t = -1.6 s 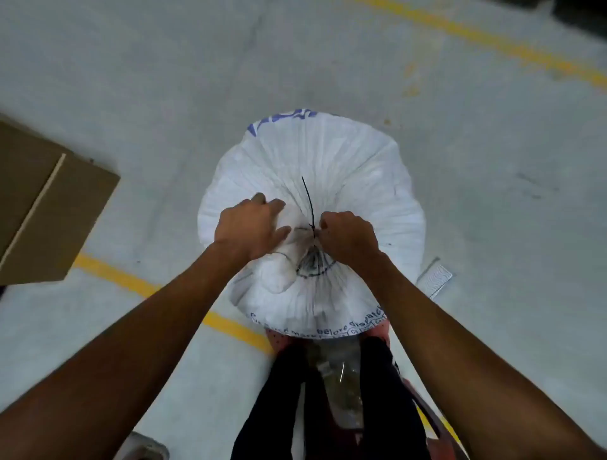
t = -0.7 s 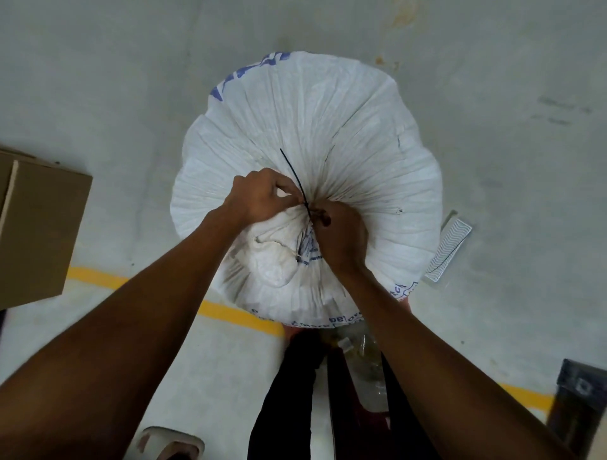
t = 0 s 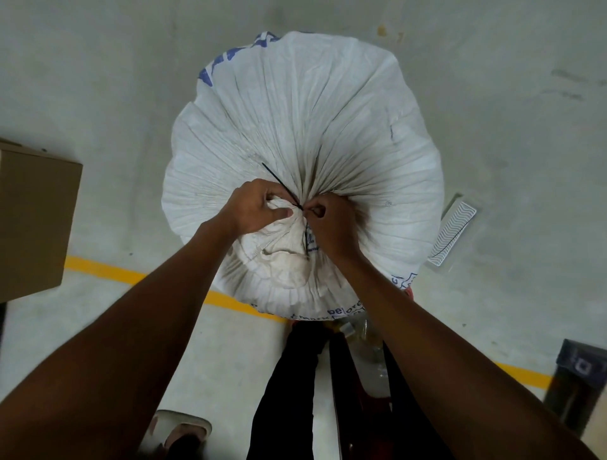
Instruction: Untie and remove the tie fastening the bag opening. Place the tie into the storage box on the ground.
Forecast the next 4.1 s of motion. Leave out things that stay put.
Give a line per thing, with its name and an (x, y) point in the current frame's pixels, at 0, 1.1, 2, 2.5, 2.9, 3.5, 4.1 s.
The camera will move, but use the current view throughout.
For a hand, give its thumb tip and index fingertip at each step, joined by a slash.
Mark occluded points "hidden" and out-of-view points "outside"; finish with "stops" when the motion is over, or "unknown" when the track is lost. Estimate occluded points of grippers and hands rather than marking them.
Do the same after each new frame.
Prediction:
black cable tie: (299, 206) (327, 231) (359, 159) (446, 172) (526, 222) (495, 243) (449, 243)
left hand: (294, 213)/(297, 203) (297, 187)/(297, 182) (345, 125)/(350, 127) (410, 132)/(406, 138) (517, 185)/(508, 190) (470, 235)/(466, 234) (443, 235)/(441, 234)
right hand: (308, 214)/(305, 212) (329, 220)/(324, 222) (349, 164)/(349, 180) (465, 191)/(461, 176) (550, 245)/(541, 230) (497, 248)/(494, 245) (449, 249)/(450, 251)

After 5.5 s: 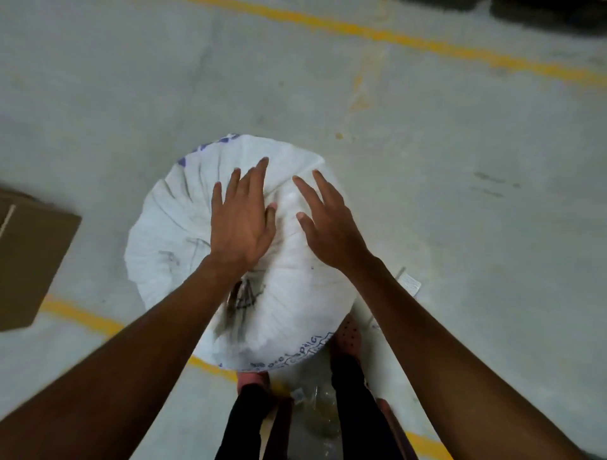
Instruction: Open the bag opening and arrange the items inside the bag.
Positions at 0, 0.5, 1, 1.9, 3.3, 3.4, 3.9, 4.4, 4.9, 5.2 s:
white woven sack: (243, 252) (215, 261) (210, 261) (186, 268) (205, 262) (211, 260) (222, 257) (217, 256) (224, 254) (209, 258)
left hand: (272, 200)/(259, 163) (192, 261)/(188, 240) (182, 246)/(195, 243) (195, 246)/(194, 248) (211, 250)/(209, 248) (223, 252)/(219, 245) (228, 281)/(216, 275) (212, 246)/(199, 245) (227, 263)/(221, 251) (205, 288)/(192, 230)
right hand: (302, 213)/(301, 180) (203, 281)/(217, 246) (243, 243)/(242, 239) (156, 299)/(160, 289) (254, 290)/(231, 259) (244, 289)/(232, 255) (266, 273)/(269, 262) (246, 282)/(244, 260) (267, 278)/(274, 264) (262, 267)/(255, 251)

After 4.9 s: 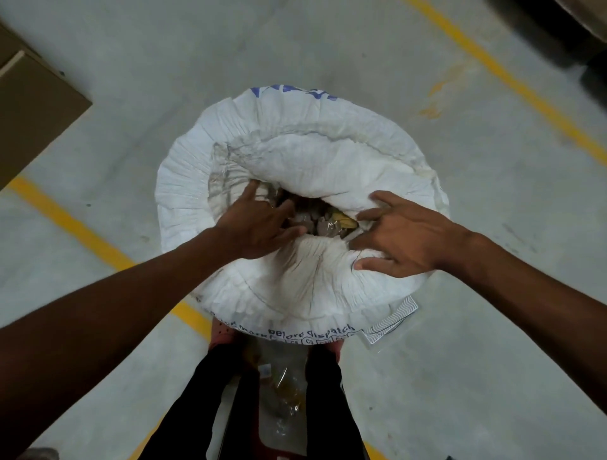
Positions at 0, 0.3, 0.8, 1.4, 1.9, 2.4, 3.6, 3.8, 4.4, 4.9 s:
white woven sack: (303, 215) (295, 214) (294, 214) (292, 208) (287, 211) (288, 211) (290, 209) (290, 213) (284, 212) (289, 209)
left hand: (302, 226)/(289, 209) (282, 246)/(275, 175) (276, 223)/(275, 177) (298, 162)/(322, 128) (258, 217)/(235, 154) (261, 202)/(261, 171) (259, 158)/(267, 127) (273, 229)/(276, 211) (254, 277)/(232, 160) (276, 204)/(266, 106)
right hand: (356, 261)/(352, 247) (365, 250)/(345, 227) (340, 283)/(353, 261) (310, 302)/(336, 284) (322, 199)/(313, 163) (314, 224)/(303, 155) (343, 260)/(331, 167) (337, 243)/(326, 147) (343, 250)/(323, 138) (353, 266)/(322, 153)

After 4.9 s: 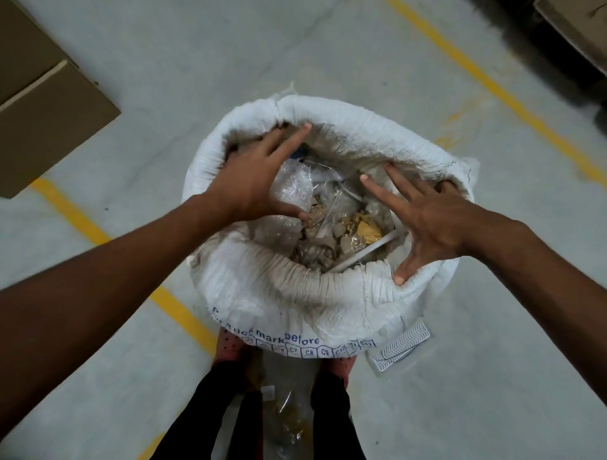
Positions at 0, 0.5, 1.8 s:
left hand: (311, 220)/(309, 124) (257, 264)/(268, 142) (286, 160)/(320, 105)
right hand: (389, 288)/(362, 172) (403, 288)/(383, 170) (374, 288)/(351, 260)

